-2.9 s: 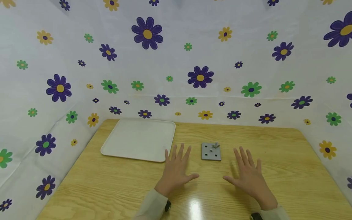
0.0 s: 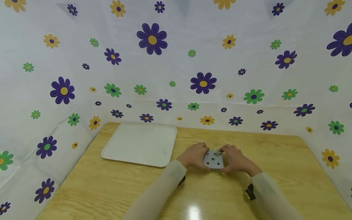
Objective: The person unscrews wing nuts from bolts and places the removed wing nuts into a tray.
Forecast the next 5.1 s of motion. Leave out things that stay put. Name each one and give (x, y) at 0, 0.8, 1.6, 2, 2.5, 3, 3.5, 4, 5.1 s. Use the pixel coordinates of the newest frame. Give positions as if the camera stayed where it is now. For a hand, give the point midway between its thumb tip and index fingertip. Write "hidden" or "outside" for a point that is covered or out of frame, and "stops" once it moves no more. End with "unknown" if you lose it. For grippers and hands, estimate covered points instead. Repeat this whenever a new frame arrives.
gray square metal plate with holes and a bolt: (213, 159) (218, 158) (221, 163) (219, 165) (218, 166) (217, 167) (220, 167) (220, 164) (215, 169)
small metal wing nut: (217, 153) (220, 148) (218, 153) (215, 156) (214, 156) (213, 158) (217, 157) (216, 155) (211, 159)
left hand: (202, 157) (206, 157) (211, 163) (210, 165) (208, 165) (207, 165) (208, 165) (201, 150) (204, 155)
right hand: (211, 158) (215, 154) (213, 157) (210, 161) (210, 162) (209, 164) (211, 165) (211, 163) (205, 167)

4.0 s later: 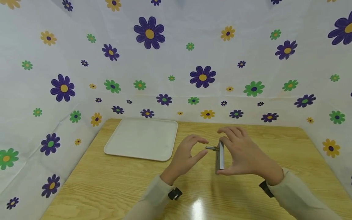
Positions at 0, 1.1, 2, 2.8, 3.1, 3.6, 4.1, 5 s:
gray square metal plate with holes and a bolt: (219, 157) (214, 162) (214, 163) (214, 164) (215, 163) (215, 164) (218, 171) (218, 171)
small metal wing nut: (215, 149) (211, 152) (210, 154) (210, 153) (210, 154) (211, 155) (213, 161) (214, 162)
left hand: (201, 144) (204, 148) (203, 146) (202, 151) (203, 151) (202, 153) (204, 158) (206, 160)
right hand: (211, 156) (205, 160) (205, 161) (205, 161) (206, 160) (205, 161) (209, 168) (208, 168)

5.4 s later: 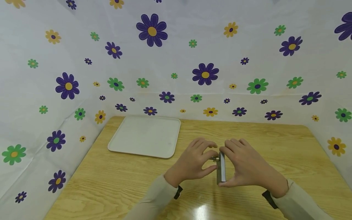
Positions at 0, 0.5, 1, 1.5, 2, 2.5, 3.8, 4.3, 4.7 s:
left hand: (209, 157) (208, 154) (208, 151) (208, 156) (208, 155) (206, 155) (206, 153) stops

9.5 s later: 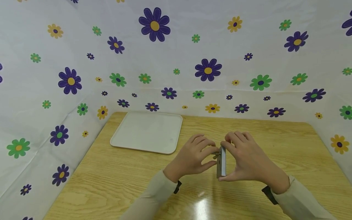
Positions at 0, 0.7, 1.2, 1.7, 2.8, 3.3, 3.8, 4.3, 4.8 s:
left hand: (209, 153) (210, 150) (210, 147) (210, 145) (211, 150) (209, 144) (210, 151) stops

